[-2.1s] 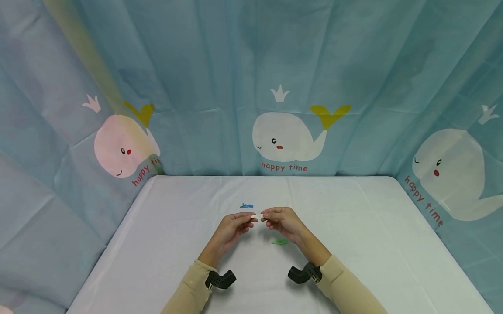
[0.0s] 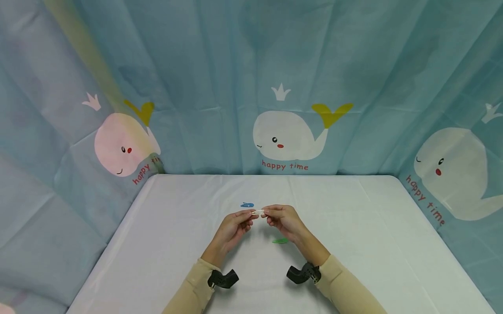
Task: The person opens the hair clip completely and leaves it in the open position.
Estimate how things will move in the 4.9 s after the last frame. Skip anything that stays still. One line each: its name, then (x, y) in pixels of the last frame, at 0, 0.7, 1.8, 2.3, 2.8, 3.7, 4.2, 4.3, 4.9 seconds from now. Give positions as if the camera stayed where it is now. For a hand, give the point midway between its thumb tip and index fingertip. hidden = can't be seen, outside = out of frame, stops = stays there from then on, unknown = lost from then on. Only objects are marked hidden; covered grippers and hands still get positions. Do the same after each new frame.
white hair clip: (259, 212) (258, 213) (256, 218) (251, 221) (249, 225) (247, 230) stops
left hand: (249, 213) (248, 214) (245, 220) (240, 225) (238, 227) (236, 232) (236, 232) (236, 231) (246, 215)
right hand: (257, 212) (258, 212) (255, 220) (251, 222) (249, 226) (247, 232) (247, 232) (247, 232) (266, 217)

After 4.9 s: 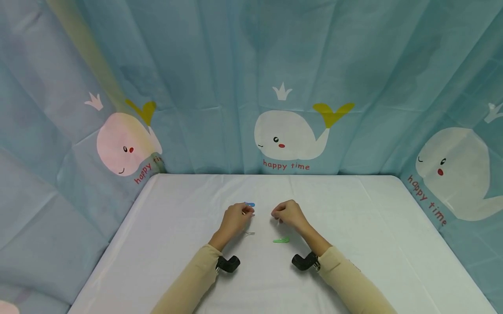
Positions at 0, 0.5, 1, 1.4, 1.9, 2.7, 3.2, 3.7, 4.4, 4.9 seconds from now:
left hand: (248, 215) (269, 209) (277, 206) (278, 207) (278, 209) (278, 208) (276, 209) (275, 209) (272, 212) (270, 214)
right hand: (267, 216) (283, 207) (286, 208) (287, 210) (287, 214) (286, 210) (283, 209) (283, 208) (280, 211) (279, 212)

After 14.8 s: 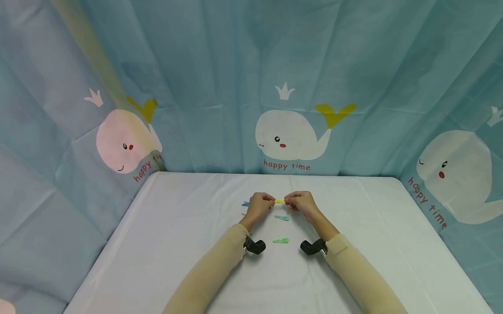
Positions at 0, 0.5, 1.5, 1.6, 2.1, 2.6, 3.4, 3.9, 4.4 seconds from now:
left hand: (270, 203) (269, 205) (268, 203) (268, 204) (270, 215) stops
right hand: (281, 200) (279, 200) (280, 200) (280, 200) (282, 206) (283, 214) (281, 220) stops

